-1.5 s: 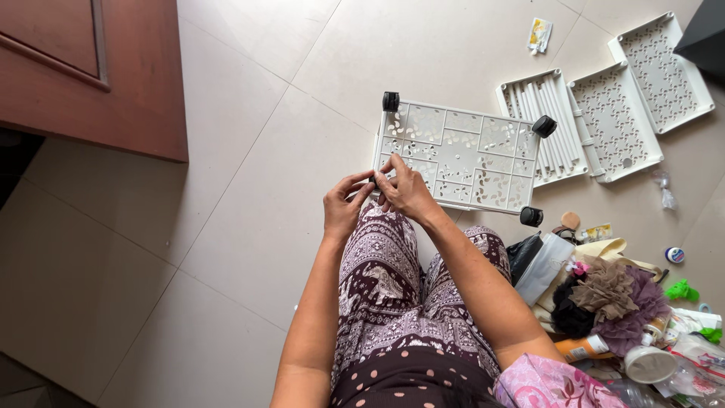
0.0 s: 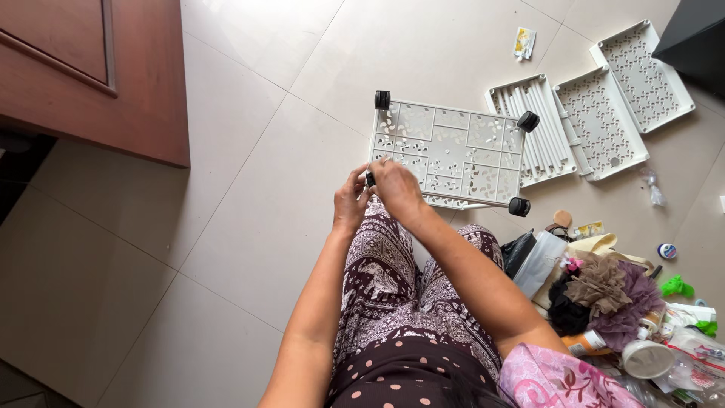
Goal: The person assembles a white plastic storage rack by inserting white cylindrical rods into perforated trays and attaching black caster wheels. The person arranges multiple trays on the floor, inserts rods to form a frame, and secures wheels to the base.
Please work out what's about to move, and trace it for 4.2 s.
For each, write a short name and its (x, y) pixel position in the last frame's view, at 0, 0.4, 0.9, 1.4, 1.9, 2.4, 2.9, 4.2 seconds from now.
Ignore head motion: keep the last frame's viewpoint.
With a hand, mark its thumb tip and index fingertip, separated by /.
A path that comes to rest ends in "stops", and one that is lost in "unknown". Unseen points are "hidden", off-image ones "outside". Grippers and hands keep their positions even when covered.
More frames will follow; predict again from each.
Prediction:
left hand: (373, 189)/(367, 164) (369, 194)/(367, 166) (368, 192)/(365, 164) (368, 137)/(363, 123) (379, 127)/(382, 121) (378, 128)/(382, 123) (444, 157)/(441, 136) (484, 211)/(493, 169)
right hand: (369, 189)/(378, 170) (359, 189)/(382, 177) (366, 197)/(367, 181) (385, 114)/(384, 89) (381, 114)/(386, 92) (378, 115)/(386, 95) (507, 140)/(525, 113) (507, 218)/(508, 193)

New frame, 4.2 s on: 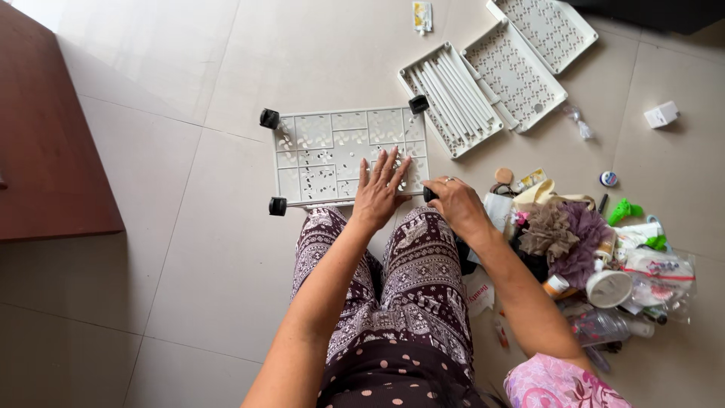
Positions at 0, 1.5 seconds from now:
white plastic storage rack: (351, 156) (373, 109)
left hand: (412, 201)/(408, 158) (298, 139)/(267, 115)
right hand: (430, 203)/(424, 180) (424, 167)/(424, 171)

